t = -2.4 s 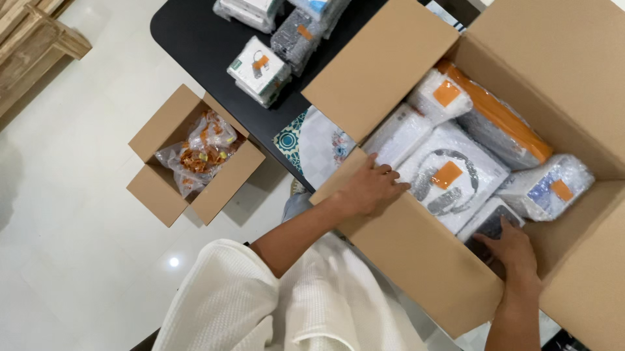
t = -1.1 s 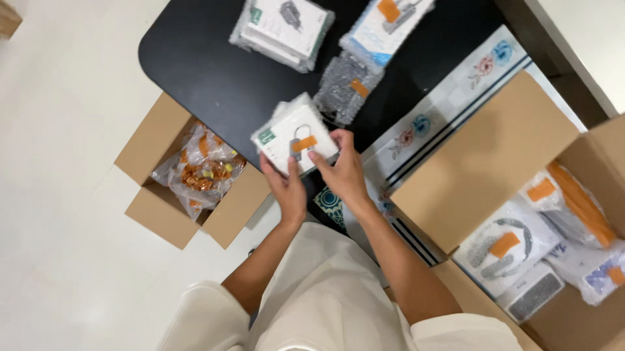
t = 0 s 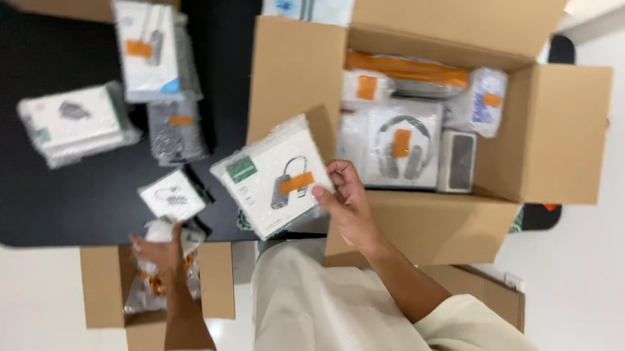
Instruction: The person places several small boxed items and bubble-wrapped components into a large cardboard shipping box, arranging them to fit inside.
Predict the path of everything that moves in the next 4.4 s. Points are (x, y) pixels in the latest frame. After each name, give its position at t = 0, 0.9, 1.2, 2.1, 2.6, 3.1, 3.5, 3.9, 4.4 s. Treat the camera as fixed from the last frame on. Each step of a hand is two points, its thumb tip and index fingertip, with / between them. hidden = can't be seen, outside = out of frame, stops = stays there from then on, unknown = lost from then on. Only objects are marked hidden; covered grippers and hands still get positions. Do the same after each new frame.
white USB hub box with short orange tape: (276, 178) (396, 114) (393, 112) (452, 114) (452, 114) (452, 114) (420, 115) (403, 114) (392, 112)
white USB hub box with long orange tape: (171, 234) (171, 226) (193, 219) (459, 160) (435, 140) (443, 152) (464, 112) (436, 119) (434, 117)
left hand: (182, 225)/(132, 236) (173, 219)/(129, 224) (248, 269)/(146, 237) (427, 151)/(426, 123) (422, 151)/(410, 131) (427, 157)/(415, 145) (404, 152)/(413, 129) (388, 148)/(401, 132) (383, 143)/(397, 127)
right hand: (316, 188)/(328, 172) (406, 122)/(413, 113) (405, 121)/(412, 110) (486, 172)/(504, 167) (472, 188)/(501, 163) (474, 156)/(466, 154) (455, 133)/(473, 120) (418, 134)/(424, 117) (420, 133)/(415, 113)

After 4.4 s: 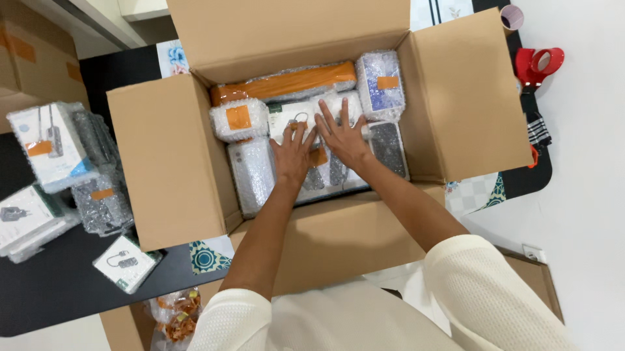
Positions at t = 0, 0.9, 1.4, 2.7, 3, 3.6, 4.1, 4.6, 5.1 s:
white and green USB adapter box: (127, 262) (127, 262) (127, 262) (127, 262) (127, 262) (134, 261) (137, 278) (143, 268) (322, 160)
left hand: (304, 152)/(314, 131) (302, 148)/(307, 125) (305, 146)/(307, 125) (304, 154)/(298, 130) (214, 238)/(220, 220) (128, 271)/(120, 278) (125, 298)/(107, 291) (89, 290)/(59, 247) (289, 187)/(243, 148)
right hand: (334, 133)/(319, 115) (342, 148)/(341, 98) (337, 141)/(315, 113) (336, 148)/(316, 112) (243, 184)/(233, 161) (145, 261)/(158, 235) (162, 274)/(162, 253) (190, 284)/(203, 243) (330, 164)/(341, 126)

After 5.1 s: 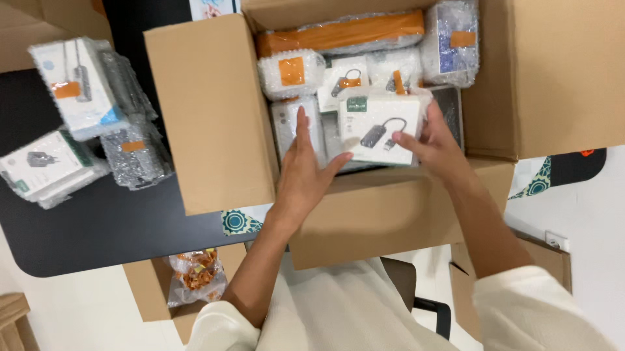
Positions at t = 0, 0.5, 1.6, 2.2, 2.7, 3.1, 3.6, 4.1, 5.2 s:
white and green USB adapter box: (382, 129) (353, 140) (359, 139) stops
white and green charger box: (42, 161) (42, 161) (42, 161) (43, 164) (8, 149) (131, 239) (405, 201) (522, 100) (457, 109)
white and green 30W charger box: (64, 185) (64, 185) (64, 185) (60, 184) (2, 222) (89, 268) (343, 221) (286, 196) (376, 114)
left hand: (350, 157)/(299, 108) (327, 171)/(321, 117) (92, 185)/(88, 175) (62, 185)/(82, 192) (12, 226)/(17, 218) (118, 285)/(96, 268) (354, 232)/(325, 209) (302, 203)/(275, 198) (372, 106)/(355, 114)
right hand: (392, 134)/(408, 91) (371, 138)/(374, 128) (211, 140)/(221, 130) (81, 182)/(22, 142) (31, 192)/(12, 120) (151, 316)/(155, 204) (408, 240)/(417, 175) (474, 145)/(549, 102) (427, 135)/(474, 91)

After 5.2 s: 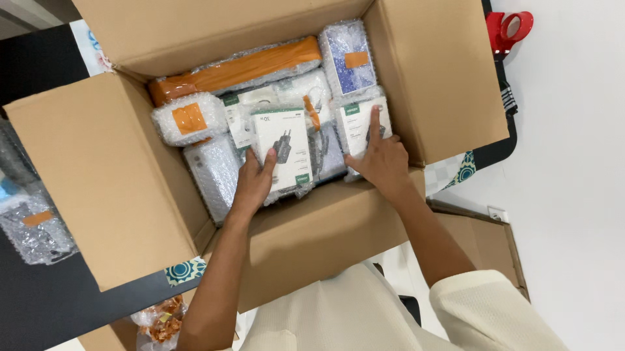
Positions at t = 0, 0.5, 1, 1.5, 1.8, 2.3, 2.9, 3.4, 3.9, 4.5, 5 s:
white and green 30W charger box: (283, 149) (281, 152) (236, 185) (213, 183) (211, 181) (217, 166) (215, 184) stops
white and blue hub box: (6, 180) (6, 180) (6, 180) (6, 180) (6, 180) (6, 180) outside outside outside (301, 130) (288, 105)
left hand: (273, 145)/(266, 150) (267, 150)/(258, 147) (212, 192)/(192, 167) (214, 212)/(189, 184) (215, 205)/(203, 154) (221, 158)/(213, 136) outside (21, 189)/outside (0, 261)/outside (290, 190)/(259, 125) (260, 146)/(248, 92)
right hand: (343, 157)/(376, 109) (337, 159)/(364, 110) (263, 208)/(268, 153) (221, 209)/(236, 155) (240, 207)/(232, 156) (228, 195)/(229, 156) (244, 166)/(245, 161) (350, 118)/(336, 121) (423, 151)/(403, 157) (357, 134)/(362, 89) (309, 121)/(322, 93)

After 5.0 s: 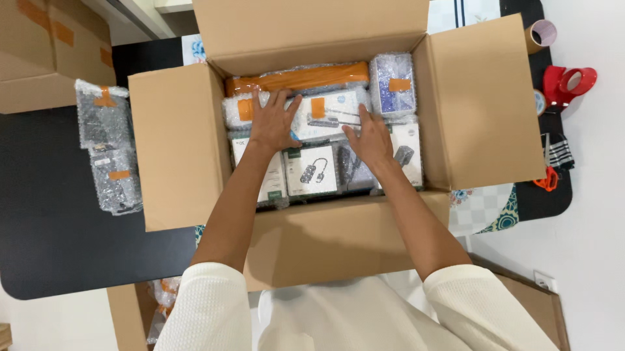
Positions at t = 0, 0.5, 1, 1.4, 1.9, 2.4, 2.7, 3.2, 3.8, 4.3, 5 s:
stack of dark bubble-wrapped packs: (117, 179) (117, 179) (112, 176) (139, 176) (158, 190) (163, 208) (157, 223) (39, 224) (240, 217) (150, 264) (143, 234)
dark bubble-wrapped pack with orange tape: (103, 117) (103, 117) (103, 117) (116, 112) (118, 134) (76, 140) (40, 141) (382, 119) (381, 176) (284, 203) (196, 222)
pair of dark bubble-wrapped packs: hidden hidden (54, 125) (88, 121) (99, 146) (52, 157) outside (336, 121) (342, 191) (245, 219) (199, 244)
left hand: (298, 146)/(298, 98) (299, 151)/(295, 94) (98, 166)/(54, 171) (116, 183)/(107, 184) (133, 199)/(133, 199) (148, 210)/(143, 215) (140, 217)/(133, 229) (57, 240)/(24, 249) (203, 243)/(220, 222) (132, 284)/(149, 264) (134, 243)/(125, 245)
right hand: (345, 130)/(361, 108) (349, 125)/(360, 106) (124, 138)/(109, 114) (92, 113)/(142, 109) (99, 145)/(137, 138) (41, 150)/(82, 142) (9, 167)/(48, 141) (352, 135)/(340, 114) (384, 174)/(369, 163) (289, 223)/(272, 194) (175, 237)/(215, 212)

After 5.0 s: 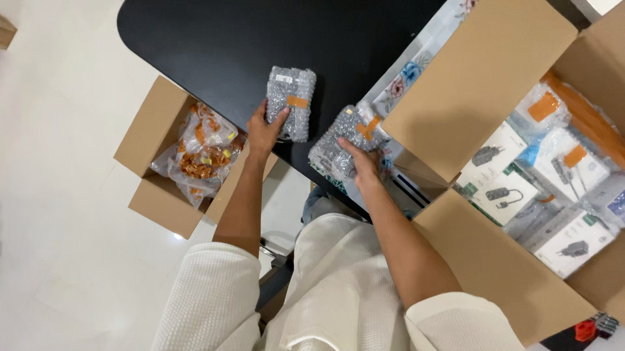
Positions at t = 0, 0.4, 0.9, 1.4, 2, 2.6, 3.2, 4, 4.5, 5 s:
dark bubble-wrapped pack with orange tape: (350, 139) (360, 136) (342, 142) (350, 193) (553, 249) (586, 226) (562, 231) (541, 221) (557, 222) (554, 226)
pair of dark bubble-wrapped packs: (342, 161) (351, 170) (359, 166) stops
left hand: (290, 108)/(269, 98) (342, 150)/(336, 128) (320, 132)/(319, 125) (306, 180)/(314, 161) (535, 272)/(537, 245) (549, 202)/(556, 183) (495, 207)/(509, 193) (529, 210)/(523, 185) (504, 199)/(526, 184) (484, 219)/(529, 185)
right hand: (334, 139)/(364, 144) (346, 140)/(381, 142) (353, 133)/(351, 136) (363, 217)/(372, 182) (518, 271)/(521, 280) (561, 241)/(576, 243) (548, 252)/(575, 237) (548, 223)/(554, 230) (516, 237)/(526, 208) (519, 242)/(530, 212)

